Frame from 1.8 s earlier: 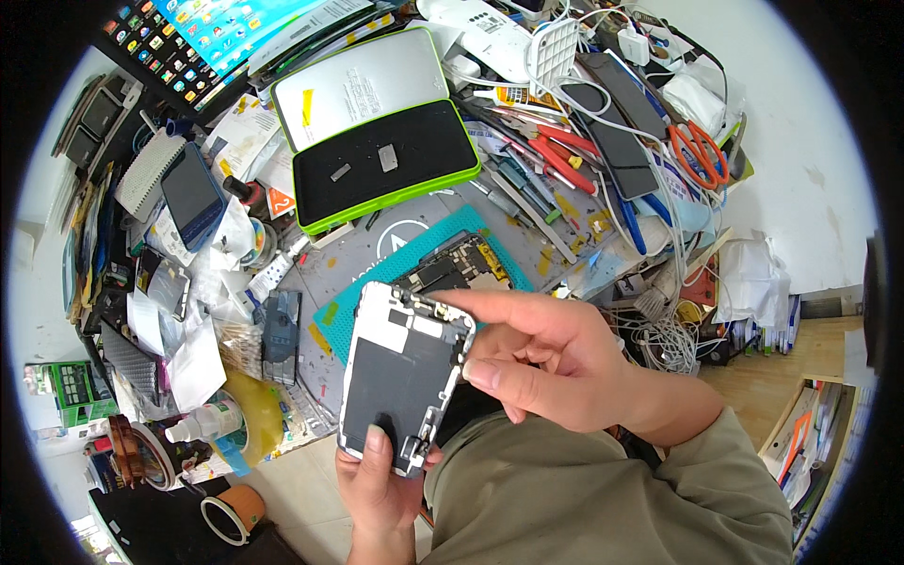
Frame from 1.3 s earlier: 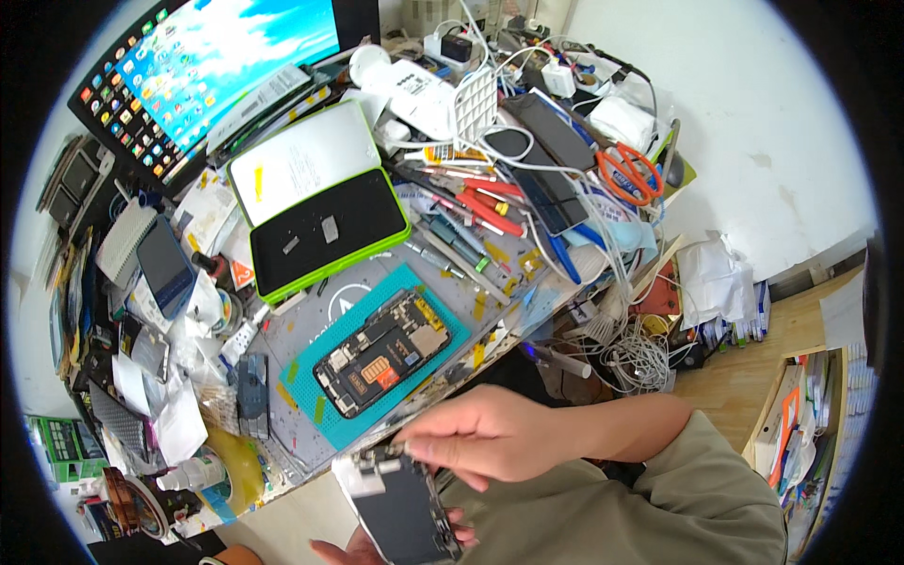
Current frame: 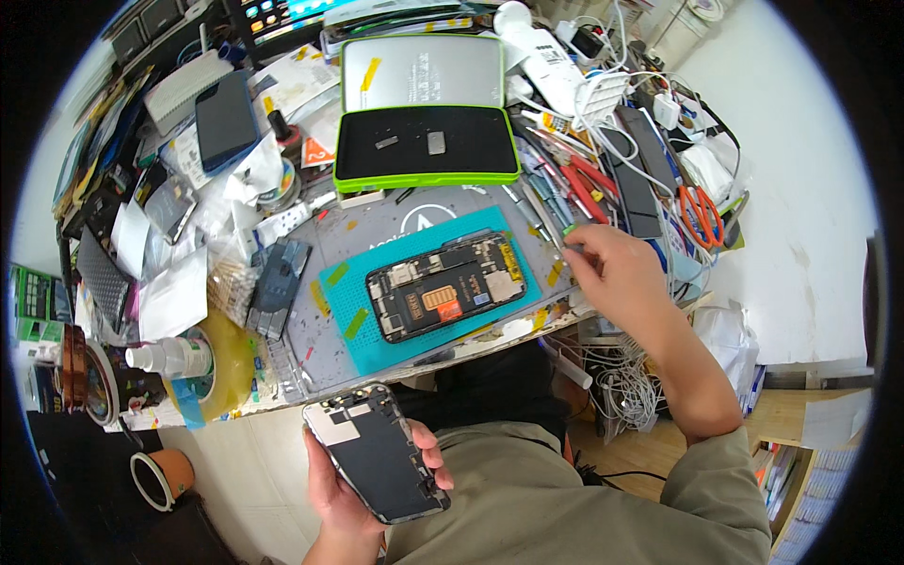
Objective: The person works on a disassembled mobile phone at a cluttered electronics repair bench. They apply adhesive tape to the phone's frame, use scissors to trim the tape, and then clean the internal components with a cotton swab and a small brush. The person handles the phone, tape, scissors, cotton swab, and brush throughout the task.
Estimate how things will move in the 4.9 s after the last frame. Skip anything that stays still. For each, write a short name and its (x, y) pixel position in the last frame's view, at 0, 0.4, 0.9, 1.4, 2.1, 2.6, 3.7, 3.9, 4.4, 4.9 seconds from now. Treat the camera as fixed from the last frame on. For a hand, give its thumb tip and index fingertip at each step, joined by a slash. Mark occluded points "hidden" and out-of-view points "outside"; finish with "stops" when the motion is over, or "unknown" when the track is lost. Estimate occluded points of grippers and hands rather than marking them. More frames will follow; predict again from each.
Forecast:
detached phone screen assembly: (376, 452) (371, 452) (387, 482) (379, 485) (363, 489) (297, 448) (353, 476) (325, 461) (299, 460) (275, 429)
clear bag of cotton swabs: (230, 280) (230, 280) (230, 280) (230, 280) (258, 280) (299, 371) (355, 402) (335, 373) (305, 365) (277, 318)
white foil pouch: (172, 294) (172, 294) (172, 294) (172, 294) (175, 295) (218, 313) (161, 285) stops
left hand: (291, 431)/(386, 400) (293, 432)/(377, 402) (302, 470)/(407, 423) (303, 471)/(397, 437) (284, 490)/(394, 431) (247, 479)/(275, 377) (333, 529)/(361, 424) (305, 514)/(328, 407) (253, 504)/(271, 403) (228, 471)/(235, 373)
right hand: (570, 258)/(574, 246) (562, 246)/(563, 237) (322, 294)/(319, 280) (216, 241)/(200, 232) (234, 270)/(231, 214) (302, 385)/(282, 290) (392, 380)/(357, 367) (363, 339)/(344, 328) (322, 312)/(320, 302) (301, 265)/(286, 250)

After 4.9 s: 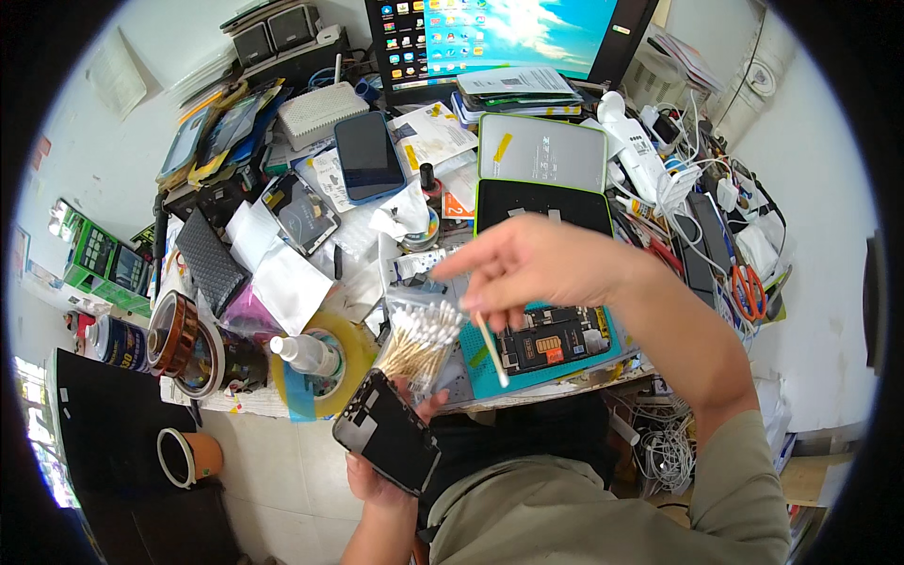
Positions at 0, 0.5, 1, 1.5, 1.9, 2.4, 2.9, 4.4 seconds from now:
detached phone screen assembly: (386, 432) (393, 421) (452, 305) (455, 291) (474, 295) stops
clear bag of cotton swabs: (418, 339) (372, 273) stops
wooden cotton swab: (490, 346) (560, 404) (652, 480) (662, 476) (615, 433) (419, 449) (324, 337) (312, 382)
left hand: (339, 461)/(362, 378) (312, 415)/(390, 362) (449, 238)/(452, 253) (488, 296)/(466, 217) (488, 294)/(485, 236) (423, 460)/(418, 450) (262, 332)/(284, 303) (257, 351)/(294, 322)
right hand: (467, 301)/(441, 285) (423, 212)/(406, 183) (639, 540)/(645, 529) (644, 515)/(660, 513) (646, 446)/(642, 436) (461, 447)/(446, 443) (352, 343)/(336, 339) (335, 402)/(292, 353)

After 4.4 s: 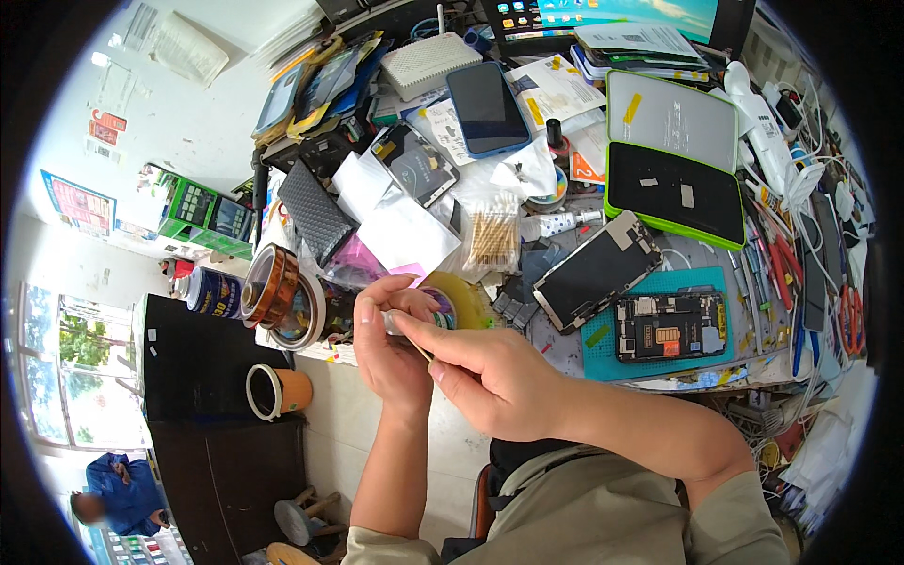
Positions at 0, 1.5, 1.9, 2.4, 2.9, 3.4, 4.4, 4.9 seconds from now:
wooden cotton swab: (418, 346) (632, 388) (747, 389) (734, 387) (731, 364) (632, 301) (623, 312) (636, 303)
left hand: (361, 307)/(404, 278) (287, 349)/(270, 284) (215, 315)/(225, 257) (320, 324)/(301, 253) (463, 404)/(438, 333) (654, 399)/(645, 353) (653, 395)/(642, 358) (652, 394)/(647, 352)
right hand: (439, 368)/(399, 313) (654, 404)/(639, 390) (756, 401)/(753, 391) (741, 397)/(735, 386) (738, 379)/(734, 371) (650, 318)/(647, 311) (635, 335)/(644, 334) (649, 315)/(655, 317)

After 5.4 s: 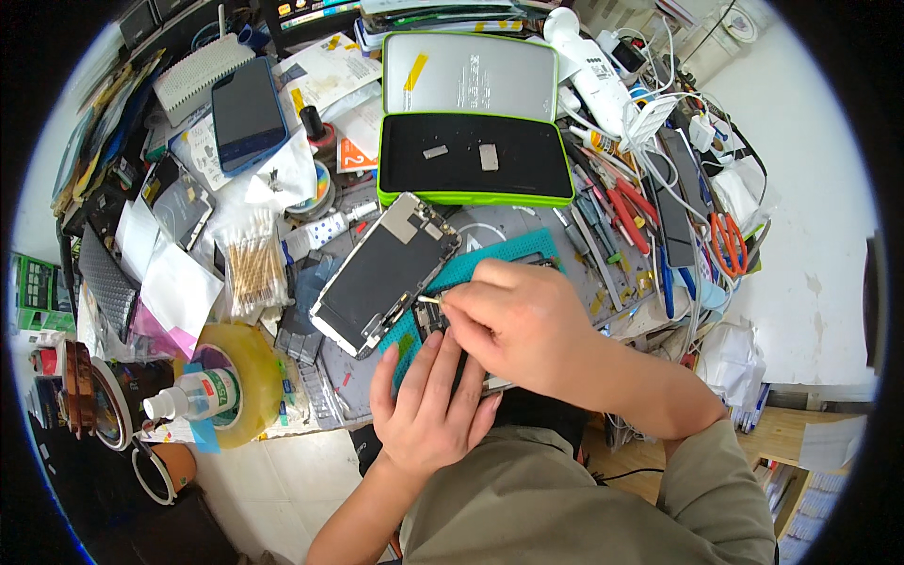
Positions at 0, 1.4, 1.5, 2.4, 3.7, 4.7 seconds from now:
wooden cotton swab: (434, 301) (519, 275) (526, 274) (560, 265) stops
right hand: (456, 316)/(466, 317) (539, 286)/(548, 289) (544, 283)/(551, 286) (577, 276)/(580, 276) stops

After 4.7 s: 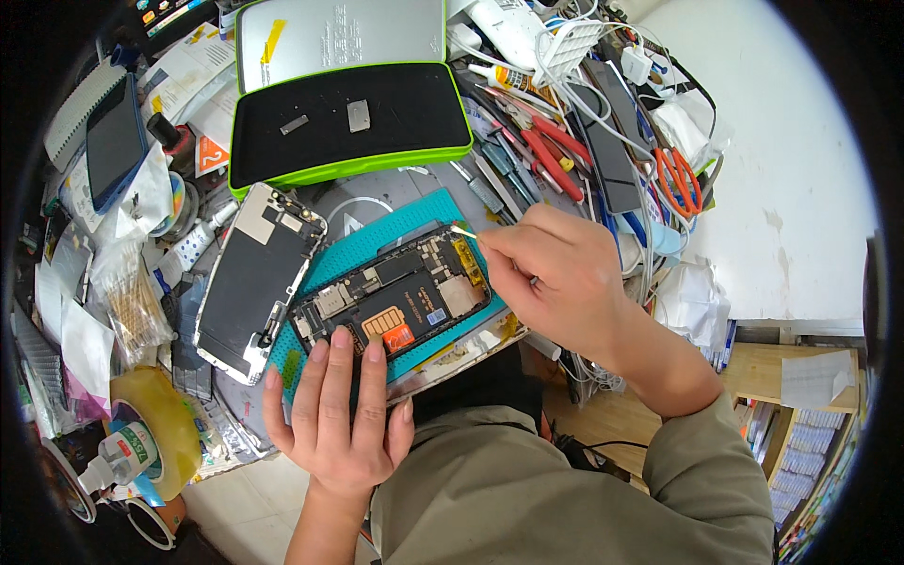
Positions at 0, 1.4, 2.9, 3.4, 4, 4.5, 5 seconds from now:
wooden cotton swab: (472, 234) (480, 238) (460, 261) (386, 373) (361, 381) (399, 359) (458, 321)
left hand: (400, 399)/(370, 344) (400, 402)/(367, 344) (406, 394)/(370, 340) (347, 427)/(267, 381) (404, 447)/(286, 353) (394, 444)/(304, 363) (381, 429)/(312, 364)
right hand: (497, 245)/(490, 241) (483, 244)/(484, 240) (494, 263)/(468, 258) (416, 366)/(403, 365) (399, 368)/(380, 371) (454, 338)/(435, 336) (504, 305)/(485, 302)

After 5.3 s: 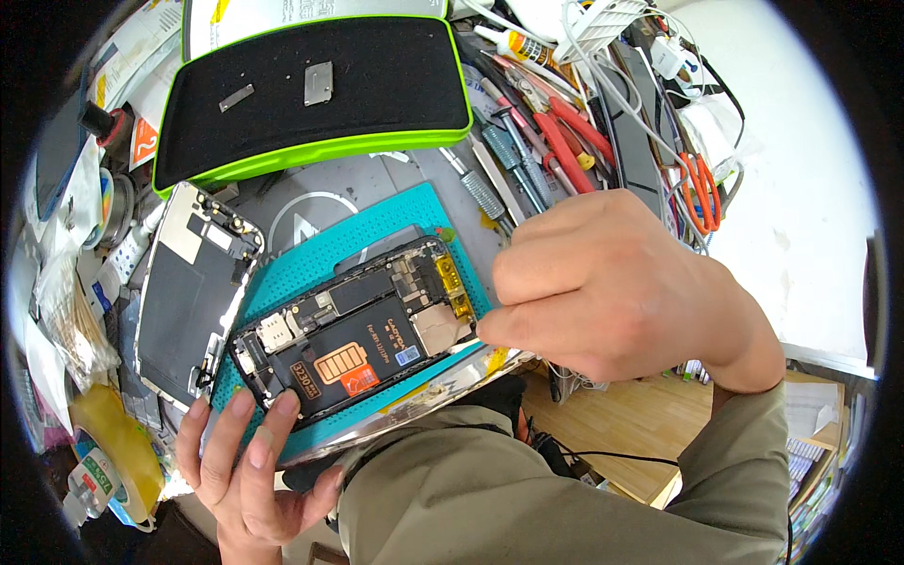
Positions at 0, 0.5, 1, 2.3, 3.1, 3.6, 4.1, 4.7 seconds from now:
wooden cotton swab: (469, 343) (484, 328) (483, 315) (529, 282) (467, 245) stops
pink-handled precision tool: (531, 136) (531, 136) (531, 136) hidden hidden hidden hidden (684, 98)
left hand: (328, 467)/(257, 423) (333, 464)/(260, 414) (332, 456)/(275, 405) (367, 430)/(331, 368) (352, 375)/(316, 267) (367, 395)/(312, 306) (440, 509)/(444, 494) (405, 498)/(388, 478)
right hand: (523, 330)/(510, 325) (550, 339)/(536, 311) (546, 320)/(537, 306) (559, 287)/(546, 276) (558, 254)/(569, 246) (553, 199)/(556, 198) (525, 125)/(519, 127) (695, 108)/(679, 83)

